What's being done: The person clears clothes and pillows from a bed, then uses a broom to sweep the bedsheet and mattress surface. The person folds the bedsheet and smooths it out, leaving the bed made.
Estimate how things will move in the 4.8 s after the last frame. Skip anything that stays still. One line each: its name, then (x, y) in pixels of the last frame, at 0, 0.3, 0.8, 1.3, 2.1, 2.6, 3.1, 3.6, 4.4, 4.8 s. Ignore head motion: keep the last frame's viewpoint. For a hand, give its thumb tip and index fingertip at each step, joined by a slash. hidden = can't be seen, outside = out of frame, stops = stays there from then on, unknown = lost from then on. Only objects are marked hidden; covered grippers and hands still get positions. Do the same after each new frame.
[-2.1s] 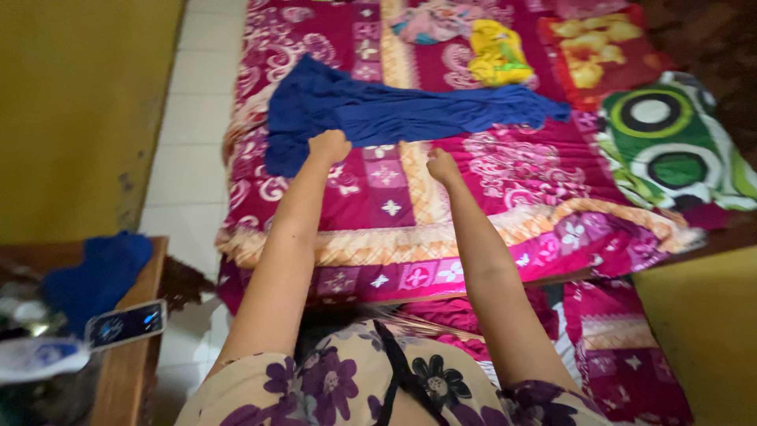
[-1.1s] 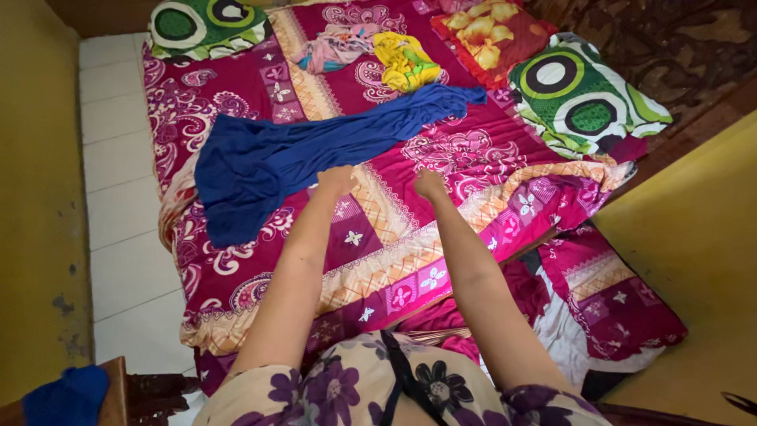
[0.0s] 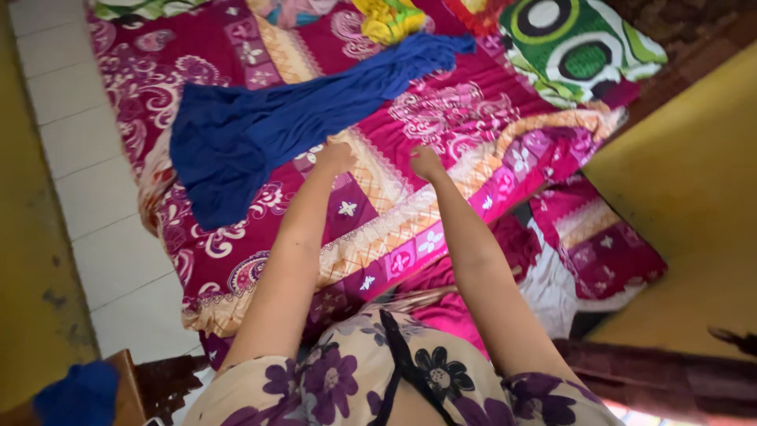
green circle-patterned pillow: (574, 45) (574, 45) (574, 45) (574, 45) (574, 45) (574, 45) (514, 68) (515, 71) (532, 143) (526, 107)
left hand: (354, 159)/(346, 155) (383, 186)/(375, 182) (460, 216)/(455, 212) (535, 183)/(531, 182) (587, 125)/(577, 123) (603, 92)/(596, 96) (583, 98)/(573, 101) (570, 99)/(563, 102) (564, 102)/(543, 120) (529, 96)/(523, 106)
right hand: (410, 157)/(407, 149) (418, 197)/(419, 189) (507, 227)/(505, 222) (595, 201)/(587, 203) (634, 119)/(627, 124) (647, 76)/(642, 79) (632, 42)/(629, 44) (616, 32)/(612, 36) (628, 62)/(617, 76) (636, 32)/(620, 35)

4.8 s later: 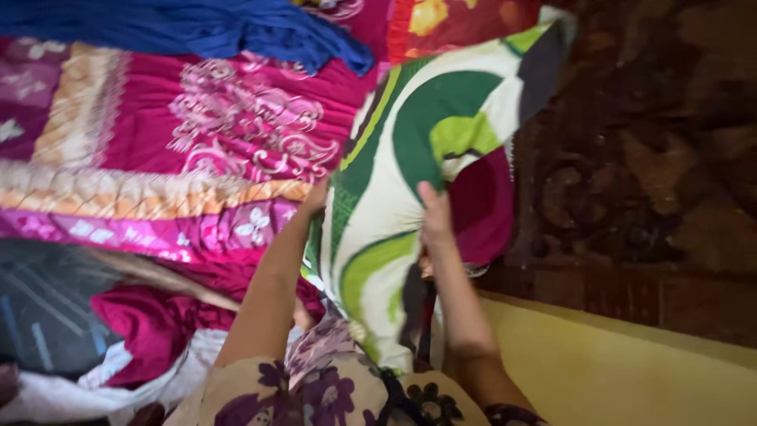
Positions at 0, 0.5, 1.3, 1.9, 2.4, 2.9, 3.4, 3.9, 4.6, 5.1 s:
green circle-patterned pillow: (408, 183) (299, 201) (178, 311) stops
red floral ruffled pillow: (455, 24) (455, 24) (455, 24) (455, 24) (455, 24) (455, 24) (455, 24) outside (457, 18) outside
left hand: (325, 168)/(335, 174) (209, 185)/(216, 171) (200, 254)/(200, 256) (377, 204)/(379, 201) (431, 149)/(405, 135) (429, 155)/(400, 141) (430, 152)/(402, 138) (429, 149)/(401, 135) (413, 157)/(395, 147) (411, 157)/(392, 145)
right hand: (422, 184)/(416, 173) (339, 172)/(341, 168) (266, 225)/(265, 222) (428, 192)/(426, 188) (485, 99)/(488, 97) (484, 50)/(477, 62) (493, 55)/(479, 67) (495, 26)/(493, 31) (488, 85)/(489, 96) (498, 22)/(498, 36)

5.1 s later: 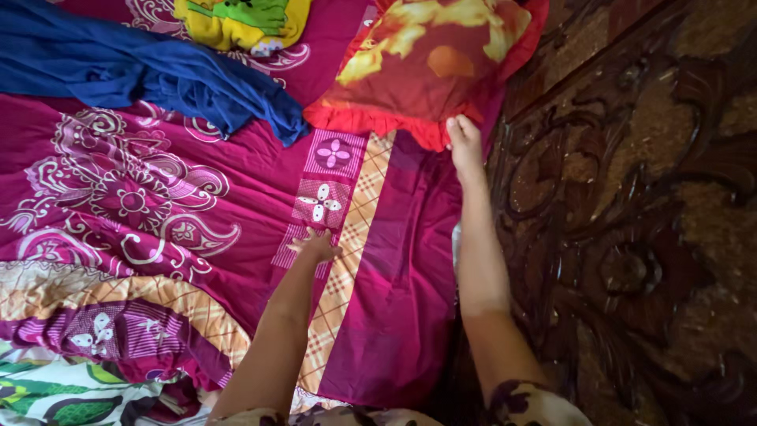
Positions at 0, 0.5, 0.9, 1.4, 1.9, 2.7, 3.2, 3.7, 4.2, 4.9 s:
red floral ruffled pillow: (432, 65) (366, 228) (366, 219) (245, 164) (9, 308) (28, 398) stops
blue blanket: (130, 69) (130, 69) (130, 69) (130, 69) (130, 69) (130, 69) (130, 69) (130, 69) (21, 66) (13, 119)
left hand: (344, 249)/(328, 227) (332, 255)/(319, 243) (299, 283)/(295, 278) (114, 307)/(124, 292) outside outside (42, 211)/outside (66, 197)/(0, 194) (83, 206)/(33, 201) (66, 198)/(13, 190)
right hand: (450, 118)/(450, 134) (453, 189)/(444, 190) (407, 222)/(421, 207) (125, 326)/(110, 283) outside outside (102, 164)/(111, 160) (110, 83)/(126, 39) (100, 97)/(106, 91) (72, 185)/(79, 175)

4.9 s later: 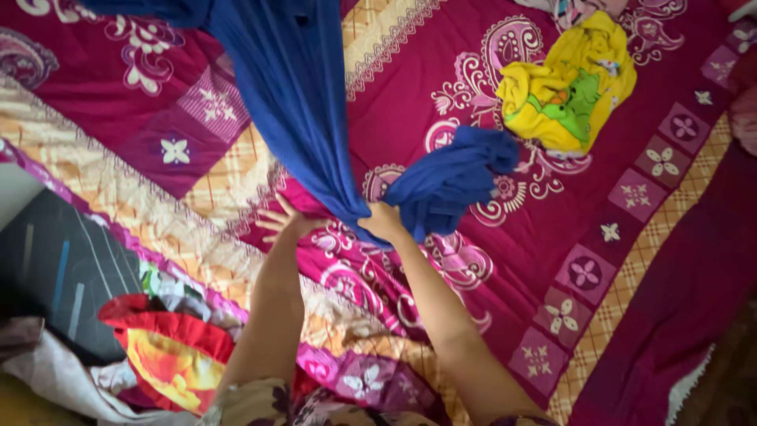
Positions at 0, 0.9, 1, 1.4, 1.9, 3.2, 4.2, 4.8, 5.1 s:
blue blanket: (319, 136) (321, 234) (331, 272) (273, 323) (167, 411) (106, 396) stops
pink patterned blanket: hidden (247, 6) (247, 6) (247, 6) (247, 6) (247, 6) (238, 82) (187, 181) (202, 265)
left hand: (324, 216)/(281, 191) (326, 378)/(332, 335) outside/(337, 398) outside outside (197, 179)/(133, 173) (193, 177)/(132, 169) (182, 240)/(189, 233) outside
right hand: (359, 223)/(359, 210) (380, 334)/(377, 301) (350, 366)/(342, 328) outside outside (268, 83)/(288, 84) (275, 179)/(270, 173) (208, 345)/(197, 343) (251, 321)/(236, 314)

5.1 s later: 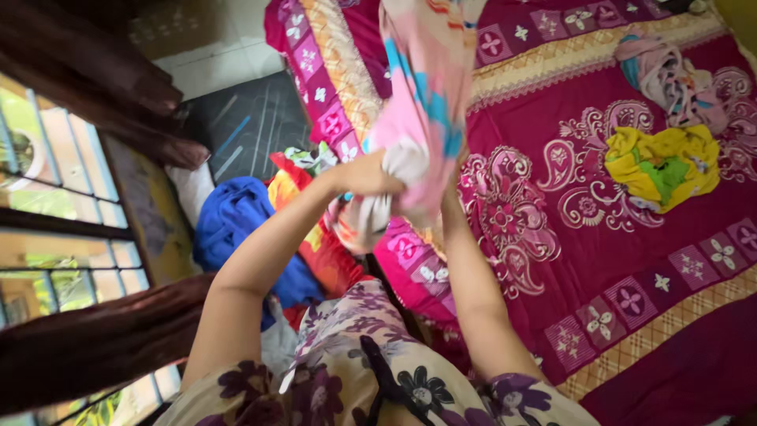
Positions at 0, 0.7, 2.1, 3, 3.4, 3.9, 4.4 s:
pink patterned blanket: (414, 118) (371, 265) (278, 246) stops
yellow cloth with green dinosaur: (662, 166) (662, 166) (662, 166) (657, 166) (615, 196) (582, 223) (506, 233)
left hand: (394, 188)/(403, 181) (378, 268)/(389, 244) (524, 215)/(519, 183) (526, 208)/(510, 177) (537, 201)/(519, 172) (503, 233)/(494, 232) (483, 201)/(504, 207)
right hand: (454, 139)/(439, 139) (458, 164)/(455, 147) (529, 269)/(527, 263) (613, 195)/(616, 195) (566, 240)/(569, 235) (537, 259)/(532, 255) (529, 251)/(515, 239)

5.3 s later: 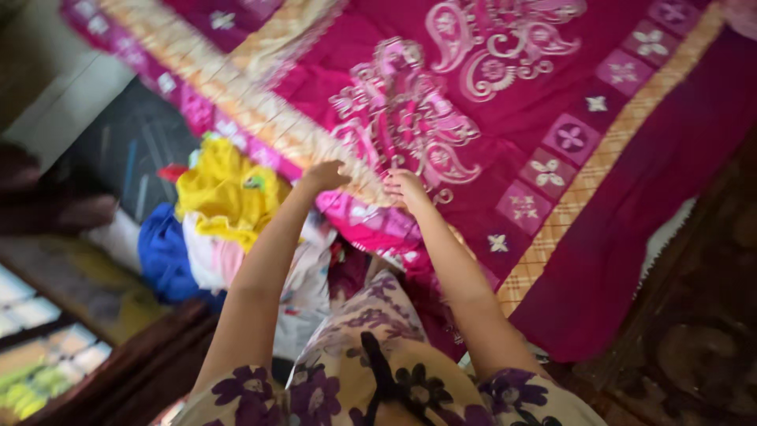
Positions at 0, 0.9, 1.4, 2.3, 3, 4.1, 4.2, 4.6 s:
pink patterned blanket: outside outside outside outside outside (475, 65) (466, 79) (417, 137)
left hand: (354, 180)/(345, 160) (444, 72)/(430, 30) (443, 57)/(422, 30) (437, 62)/(420, 43) (435, 60)/(419, 40) (421, 127)/(420, 127) (424, 133)/(429, 136) (384, 123)/(404, 118)
right hand: (391, 177)/(388, 172) (474, 79)/(484, 67) outside (449, 3)/(442, 17) outside (433, 159)/(431, 155) (416, 172)/(416, 165) (473, 113)/(473, 107)

